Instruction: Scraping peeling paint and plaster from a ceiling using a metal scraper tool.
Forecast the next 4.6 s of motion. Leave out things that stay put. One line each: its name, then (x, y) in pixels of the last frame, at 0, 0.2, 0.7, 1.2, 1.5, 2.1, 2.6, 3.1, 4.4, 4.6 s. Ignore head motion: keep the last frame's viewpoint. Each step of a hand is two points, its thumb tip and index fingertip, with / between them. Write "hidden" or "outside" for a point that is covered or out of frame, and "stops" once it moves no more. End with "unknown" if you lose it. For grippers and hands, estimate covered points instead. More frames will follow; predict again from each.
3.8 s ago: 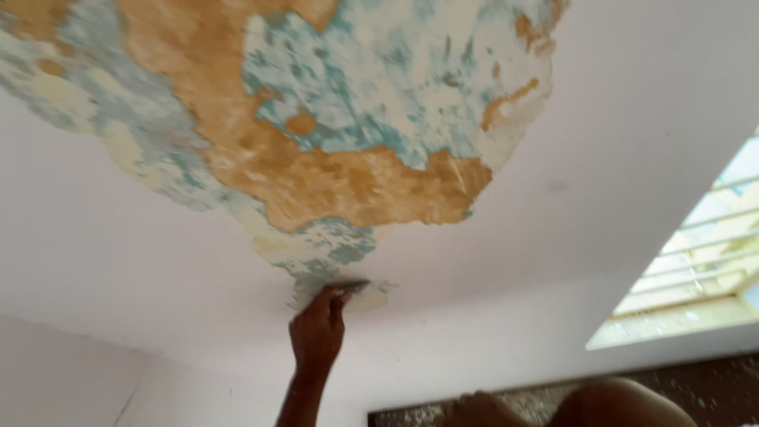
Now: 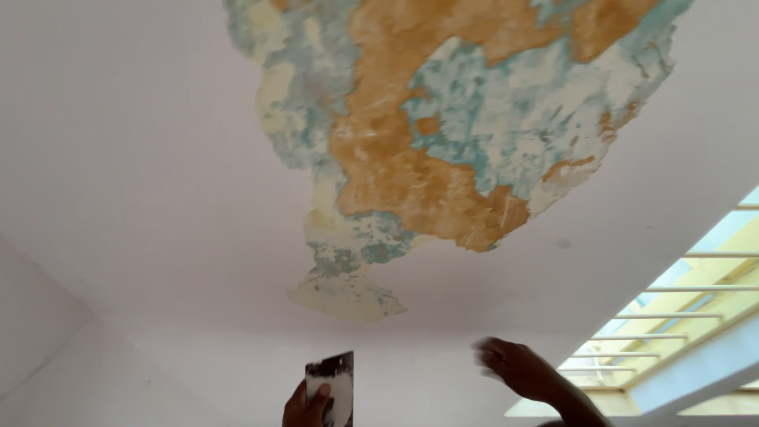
flat metal scraper blade: (333, 384) (346, 337) (356, 317) (354, 332) (407, 310) (366, 312) (397, 306) (382, 314) (378, 362) (374, 372)
left hand: (332, 390)/(327, 383) (342, 328)/(333, 327) (358, 311)/(349, 308) (354, 322)/(346, 323) (398, 310)/(386, 303) (367, 319)/(359, 310) (388, 312)/(386, 305) (369, 327)/(379, 313) (366, 349)/(372, 346) (365, 378)/(363, 379)
right hand: (479, 374)/(477, 364) (497, 364)/(501, 373) (499, 358)/(500, 367) (503, 354)/(503, 366) (503, 356)/(502, 366) (491, 359)/(497, 367) (475, 363)/(480, 370) (463, 374)/(468, 380) (431, 387)/(441, 384) (446, 406)/(450, 401)

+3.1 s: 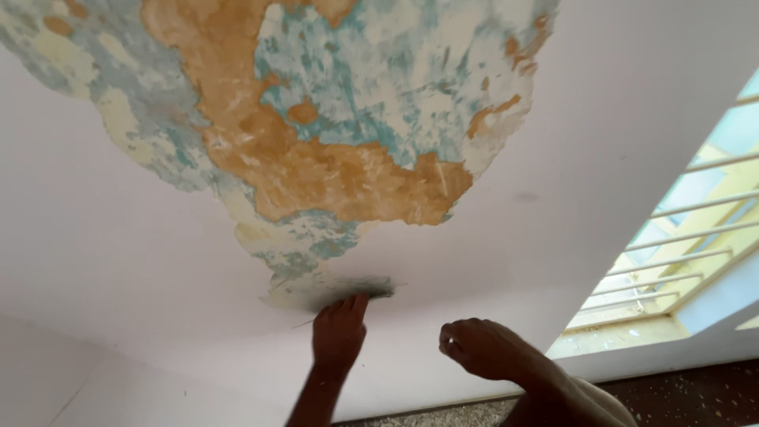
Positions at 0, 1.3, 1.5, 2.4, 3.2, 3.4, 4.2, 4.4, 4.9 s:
flat metal scraper blade: (362, 297) (373, 341) (369, 352) (403, 296) (372, 293) (374, 281) (366, 279) (356, 289) (325, 326)
left hand: (350, 311)/(359, 296) (358, 330)/(364, 327) (360, 359)/(359, 361) (264, 384)/(268, 390) (230, 360)/(248, 363) (225, 364)/(242, 366) (210, 370)/(226, 366) (221, 370)/(233, 364) (212, 368)/(227, 365)
right hand: (448, 344)/(455, 347) (420, 360)/(433, 354) (438, 377)/(444, 369) (401, 287)/(402, 271) (391, 287)/(385, 281) (392, 289)/(386, 284) (381, 308)/(376, 304) (380, 309)/(374, 305) (346, 288)/(349, 281)

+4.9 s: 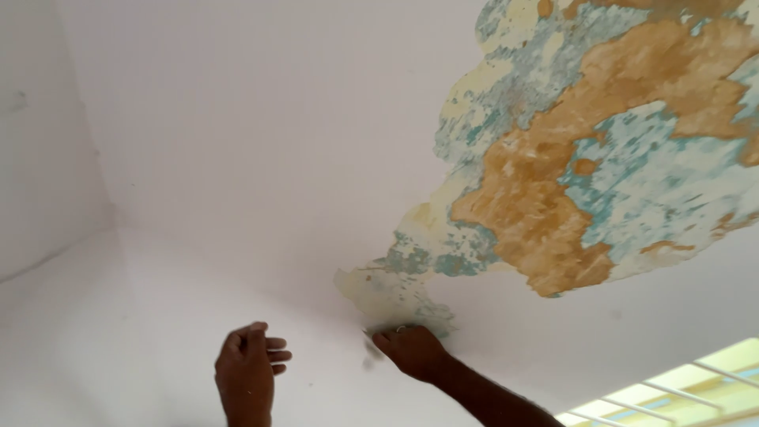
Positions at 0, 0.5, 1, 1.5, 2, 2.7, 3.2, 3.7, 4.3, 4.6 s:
flat metal scraper blade: (372, 336) (410, 342) (442, 348) hidden hidden (378, 314) (447, 353) (378, 336) (372, 315) (362, 316)
right hand: (418, 310)/(419, 305) (375, 341)/(371, 336) (376, 339)/(373, 334) (436, 349)/(431, 346) (437, 348)/(434, 346) (394, 357)/(392, 356) (385, 343)/(380, 339) (390, 336)/(386, 328) (376, 334)/(376, 323) (373, 329)/(370, 322)

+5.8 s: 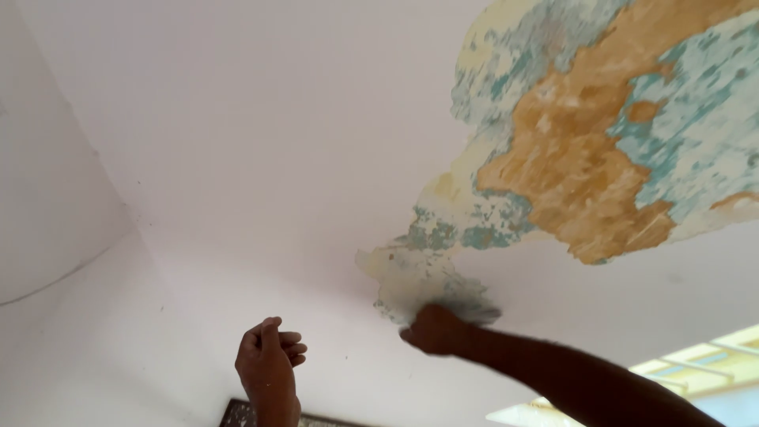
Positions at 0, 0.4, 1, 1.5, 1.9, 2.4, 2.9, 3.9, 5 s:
flat metal scraper blade: (472, 317) (475, 319) (468, 344) (458, 335) (451, 329) (453, 344) (455, 368) (342, 340) (417, 254)
left hand: (273, 318)/(283, 318) (275, 318)/(284, 320) (277, 322)/(285, 324) (279, 318)/(288, 321) (278, 320)/(287, 324) (332, 337)/(332, 337) (394, 384)/(376, 375) (344, 342)/(324, 323) (417, 268)/(411, 252)
right hand: (414, 339)/(416, 337) (419, 333)/(417, 330) (401, 316)/(390, 308) (401, 355)/(400, 352) (414, 377)/(421, 376) (431, 398)/(433, 391) (452, 340)/(445, 326) (512, 417)/(497, 402) (502, 407)/(493, 391)

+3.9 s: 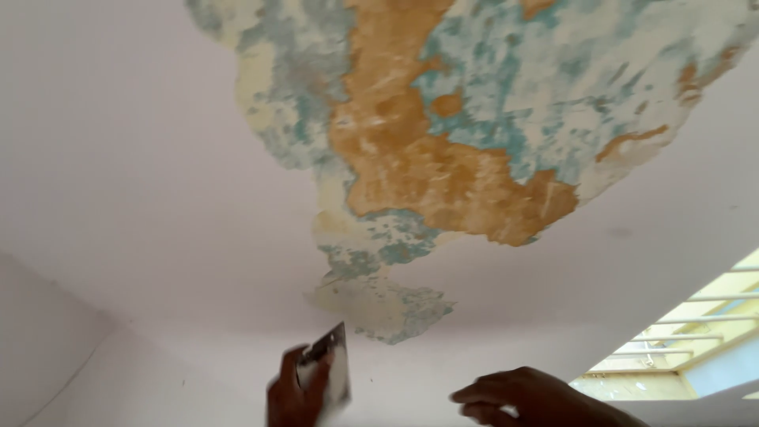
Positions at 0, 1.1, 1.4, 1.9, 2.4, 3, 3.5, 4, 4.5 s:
flat metal scraper blade: (328, 370) (354, 278) (353, 284) (346, 305) (362, 301) (375, 296) (347, 291) (433, 263) (362, 360)
left hand: (330, 372)/(310, 358) (359, 290)/(347, 278) (359, 295)/(343, 279) (353, 309)/(345, 304) (361, 318)/(340, 306) (371, 305)/(351, 294) (353, 290)/(342, 283) (430, 283)/(424, 270) (356, 340)/(344, 338)
right hand: (483, 414)/(472, 401) (488, 402)/(481, 386) (481, 397)/(471, 380) (498, 388)/(492, 376) (480, 401)/(479, 393) (472, 413)/(478, 409) (476, 412)/(476, 397) (480, 412)/(484, 404) (481, 392)/(479, 387)

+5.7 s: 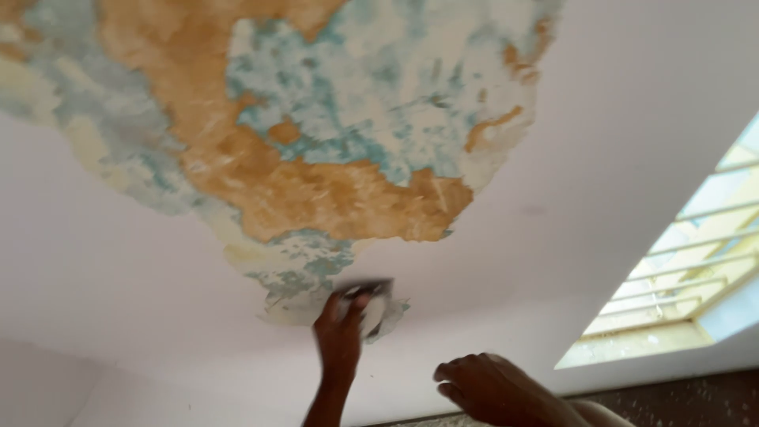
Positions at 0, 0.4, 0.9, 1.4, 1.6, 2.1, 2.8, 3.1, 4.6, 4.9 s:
flat metal scraper blade: (368, 307) (353, 415) (411, 370) (493, 229) (557, 118) (500, 156) (500, 166) (486, 184) (504, 224) (499, 237)
left hand: (364, 295)/(358, 290) (346, 386)/(342, 387) (387, 413)/(381, 391) (320, 423)/(315, 420) (346, 423)/(334, 426) (348, 424)/(339, 424) outside outside outside outside
right hand: (442, 387)/(444, 385) (413, 407)/(409, 364) (415, 385)/(404, 367) (516, 231)/(479, 227) (485, 205)/(443, 191) (469, 232)/(462, 230) (449, 240)/(424, 230) (441, 251)/(427, 243) (454, 255)/(424, 245) (449, 262)/(417, 248)

